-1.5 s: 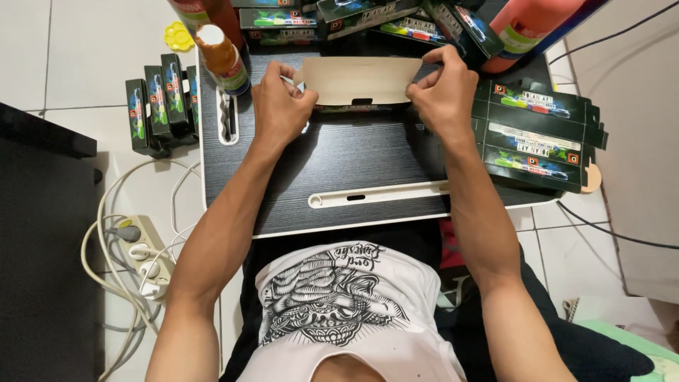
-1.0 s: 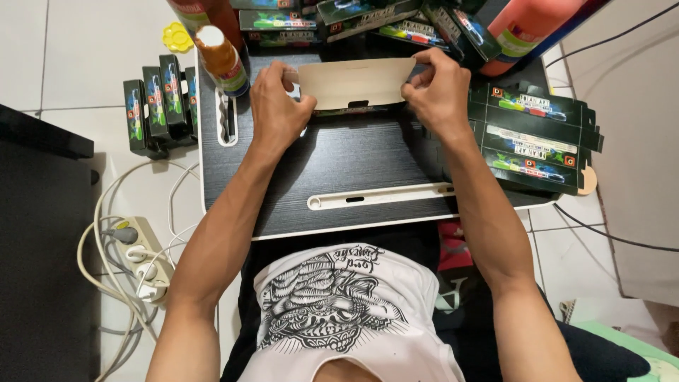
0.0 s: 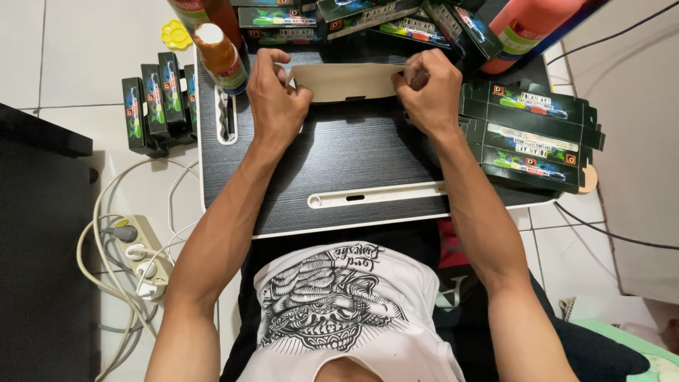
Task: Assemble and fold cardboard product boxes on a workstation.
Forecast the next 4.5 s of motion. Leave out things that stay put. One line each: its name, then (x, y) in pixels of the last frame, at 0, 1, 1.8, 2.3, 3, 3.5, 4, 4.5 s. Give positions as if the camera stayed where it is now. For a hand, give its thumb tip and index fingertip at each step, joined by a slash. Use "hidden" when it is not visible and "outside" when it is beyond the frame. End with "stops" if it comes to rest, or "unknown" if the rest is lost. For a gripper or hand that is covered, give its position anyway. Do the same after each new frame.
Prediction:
left hand: (297, 89)/(288, 65) (311, 74)/(299, 85) (318, 78)/(317, 71) (323, 79)/(316, 68) (320, 90)/(317, 77) (321, 94)/(315, 79) (319, 95)/(314, 78) (318, 102)/(312, 85)
right hand: (397, 76)/(412, 81) (399, 76)/(414, 85) (401, 72)/(404, 66) (371, 87)/(401, 74) (398, 83)/(396, 72) (401, 96)/(397, 73) (400, 95)/(401, 79) (398, 98)/(401, 80)

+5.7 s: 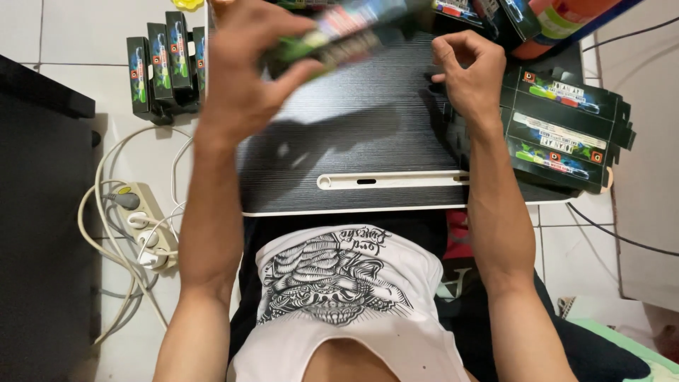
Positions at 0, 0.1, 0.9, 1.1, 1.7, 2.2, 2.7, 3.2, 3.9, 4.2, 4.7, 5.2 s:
dark green printed cardboard box: (345, 32) (222, 23) (111, 101) (130, 94) (138, 93) stops
dark green printed cardboard box blank: (558, 128) (558, 128) (558, 128) (558, 128) (558, 128) (558, 128) (558, 128) (566, 116) (641, 88) (456, 60) (360, 108) (346, 98)
left hand: (324, 62)/(311, 25) (228, 34)/(196, 14) (125, 128)/(113, 119) (132, 124)/(122, 116) (408, 103)/(404, 100) (406, 97)/(406, 96) (408, 105)/(405, 102) (406, 104)/(403, 101) (408, 88)/(402, 90) (387, 67)/(393, 51) (340, 60)/(333, 36) (399, 150)/(369, 131)
right hand: (433, 38)/(433, 48) (429, 40)/(430, 50) (408, 62)/(410, 68) (406, 64)/(409, 71) (407, 66)/(412, 71) (416, 81)/(427, 63) (519, 184)/(545, 133) (552, 153)/(544, 151) outside (542, 52)/(569, 64) (406, 132)/(414, 112) (415, 132)/(413, 109)

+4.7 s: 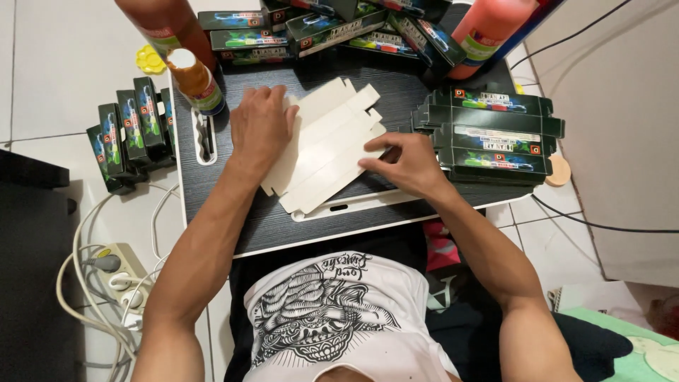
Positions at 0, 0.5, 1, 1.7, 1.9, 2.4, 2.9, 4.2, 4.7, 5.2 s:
dark green printed cardboard box blank: (321, 146) (306, 140) (304, 141) (305, 137) stops
left hand: (293, 109)/(284, 89) (357, 182)/(328, 168) (345, 168)/(329, 169) (349, 159)/(334, 165) (351, 160)/(335, 164) (345, 170)/(317, 153) (329, 199)/(321, 154) (346, 178)/(320, 149) (328, 205)/(324, 152) (339, 205)/(324, 150)
right hand: (362, 164)/(366, 145) (370, 163)/(364, 143) (354, 156)/(360, 154) (350, 152)/(366, 130) (350, 151)/(366, 129) (349, 150)/(371, 124) (359, 133)/(382, 110) (355, 138)/(379, 111) (359, 128)/(390, 115) (363, 118)/(386, 119)

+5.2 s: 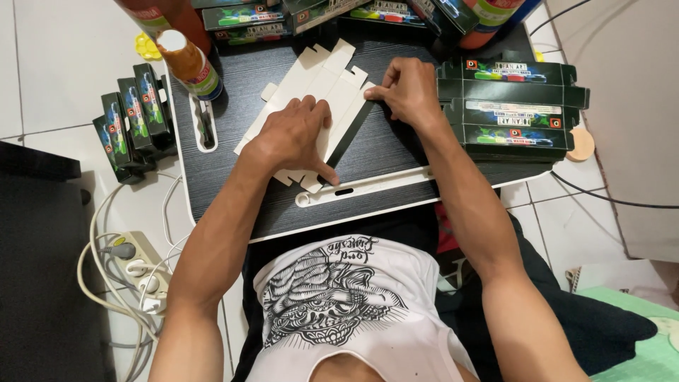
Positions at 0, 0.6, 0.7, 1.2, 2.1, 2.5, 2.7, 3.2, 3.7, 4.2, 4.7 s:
dark green printed cardboard box blank: (307, 112) (309, 116) (313, 115) (320, 125) stops
left hand: (339, 186)/(322, 129) (358, 140)/(346, 136) (355, 130)/(346, 130) (339, 122)/(341, 100) (343, 133)/(342, 95) (337, 144)/(341, 99) (336, 145)/(340, 99) (337, 144)/(341, 98) (337, 145)/(340, 97) (339, 141)/(340, 98) (335, 165)/(339, 102)
right hand: (362, 92)/(387, 93) (365, 86)/(381, 90) (369, 67)/(376, 76) (345, 100)/(351, 87) (340, 118)/(356, 82) (349, 99)/(359, 81) (350, 88)/(361, 83) (350, 95)/(371, 92) (342, 137)/(364, 129) (334, 186)/(351, 143) (335, 168)/(352, 110)

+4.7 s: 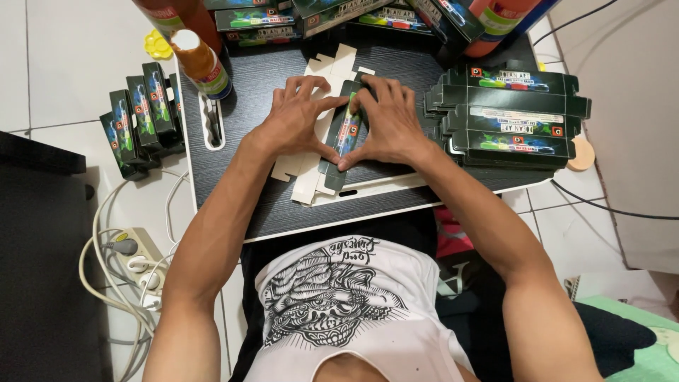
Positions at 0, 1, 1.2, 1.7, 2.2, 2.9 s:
dark green printed cardboard box blank: (326, 125) (328, 125) (329, 126) (331, 125) (339, 132) (334, 131)
left hand: (339, 166)/(344, 104) (339, 166)/(348, 101) (339, 166)/(346, 99) (362, 151)/(337, 96) (368, 132)/(343, 89) (327, 115)/(306, 77)
right hand: (339, 169)/(357, 113) (355, 107)/(382, 88) (356, 98)/(383, 91) (360, 82)/(377, 83) (350, 77)/(370, 83) (337, 107)/(336, 87)

